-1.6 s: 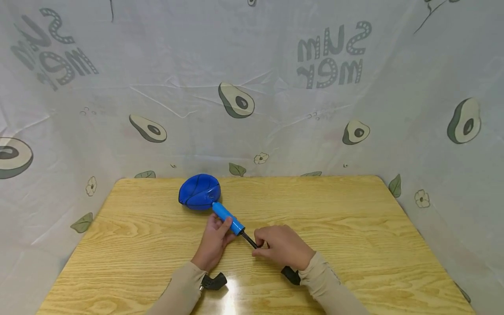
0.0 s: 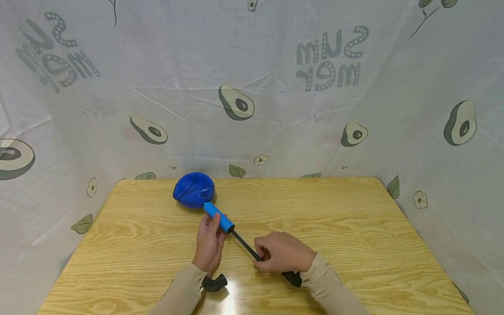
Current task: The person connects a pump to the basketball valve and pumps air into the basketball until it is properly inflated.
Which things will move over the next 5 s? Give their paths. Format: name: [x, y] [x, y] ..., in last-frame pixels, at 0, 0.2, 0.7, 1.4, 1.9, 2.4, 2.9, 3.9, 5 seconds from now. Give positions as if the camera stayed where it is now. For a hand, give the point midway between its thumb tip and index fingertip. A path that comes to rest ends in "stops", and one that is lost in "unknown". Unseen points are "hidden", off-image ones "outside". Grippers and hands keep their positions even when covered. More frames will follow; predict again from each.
blue hand pump: [224, 222] [224, 222] [233, 223] [236, 226] [224, 222] [221, 221] [234, 225] stops
small blue basketball: [194, 190] [193, 189] [200, 194] [205, 196] [195, 192] [192, 191] [201, 196] stops
left hand: [221, 211] [222, 211] [235, 216] [238, 218] [222, 213] [221, 212] [236, 217] stops
right hand: [264, 263] [262, 260] [255, 250] [255, 249] [260, 251] [259, 253] [255, 251] [260, 253] [259, 252]

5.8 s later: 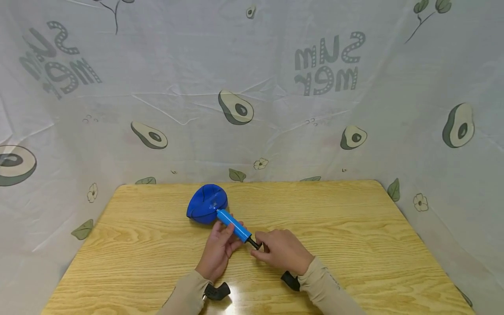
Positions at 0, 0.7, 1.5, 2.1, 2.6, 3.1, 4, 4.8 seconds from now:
blue hand pump: [237, 228] [225, 222] [239, 230] [238, 229] [227, 224] [219, 220] [234, 227] [239, 232]
small blue basketball: [207, 204] [198, 199] [203, 204] [207, 204] [200, 201] [194, 199] [197, 204] [206, 205]
left hand: [236, 219] [221, 214] [239, 222] [238, 220] [224, 215] [216, 212] [235, 219] [240, 222]
right hand: [261, 252] [268, 247] [260, 254] [261, 249] [265, 247] [273, 244] [262, 252] [260, 253]

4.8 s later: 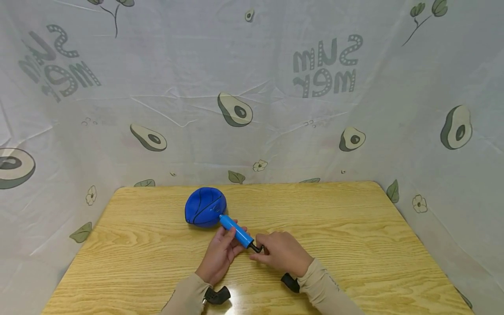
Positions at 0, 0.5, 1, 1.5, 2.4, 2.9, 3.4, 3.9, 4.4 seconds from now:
blue hand pump: [239, 234] [228, 227] [221, 225] [231, 229] [237, 233] [227, 227] [216, 224] [224, 226] [240, 235]
small blue basketball: [206, 207] [201, 203] [196, 202] [197, 204] [204, 207] [199, 204] [193, 202] [192, 202] [203, 209]
left hand: [239, 224] [226, 218] [219, 217] [233, 221] [238, 224] [225, 220] [215, 217] [225, 219] [243, 227]
right hand: [260, 255] [263, 254] [267, 251] [261, 256] [260, 251] [264, 250] [269, 246] [265, 250] [259, 255]

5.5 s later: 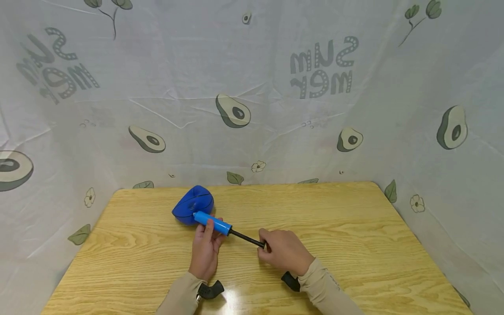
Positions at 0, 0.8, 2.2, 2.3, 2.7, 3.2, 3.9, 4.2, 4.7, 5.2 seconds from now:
blue hand pump: [217, 225] [218, 225] [227, 228] [224, 227] [215, 224] [214, 224] [236, 235] [236, 235] [227, 228] [214, 224]
left hand: [216, 218] [218, 218] [227, 220] [223, 219] [214, 218] [213, 217] [238, 226] [239, 226] [226, 220] [212, 216]
right hand: [266, 249] [267, 246] [260, 250] [260, 249] [270, 246] [266, 248] [256, 257] [257, 255] [262, 252] [270, 249]

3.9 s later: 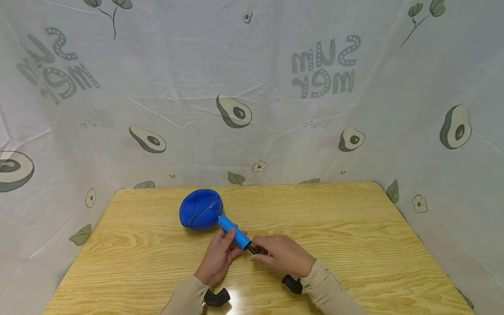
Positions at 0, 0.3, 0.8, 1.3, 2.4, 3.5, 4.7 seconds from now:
blue hand pump: [237, 235] [237, 235] [228, 229] [215, 224] [237, 234] [221, 227] [230, 231]
small blue basketball: [201, 209] [203, 208] [198, 209] [190, 205] [199, 211] [196, 206] [193, 209]
left hand: [239, 227] [240, 227] [227, 220] [213, 216] [239, 227] [220, 218] [233, 223]
right hand: [257, 258] [259, 256] [264, 253] [272, 250] [261, 257] [267, 252] [262, 255]

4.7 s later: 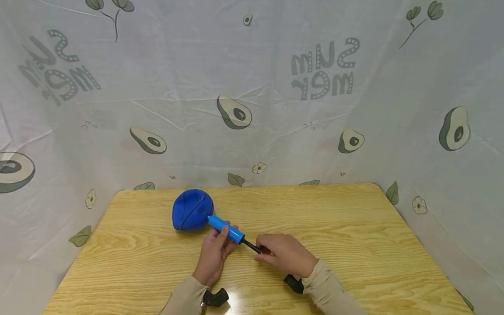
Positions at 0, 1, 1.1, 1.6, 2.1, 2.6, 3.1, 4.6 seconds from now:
blue hand pump: [230, 232] [230, 231] [229, 230] [217, 225] [216, 225] [226, 229] [239, 237] [215, 226]
small blue basketball: [193, 210] [199, 210] [198, 209] [192, 207] [189, 205] [190, 208] [203, 213] [192, 205]
left hand: [233, 225] [231, 223] [229, 222] [216, 218] [215, 218] [227, 222] [241, 229] [214, 217]
right hand: [262, 257] [263, 254] [264, 253] [272, 249] [271, 250] [266, 254] [261, 258] [270, 252]

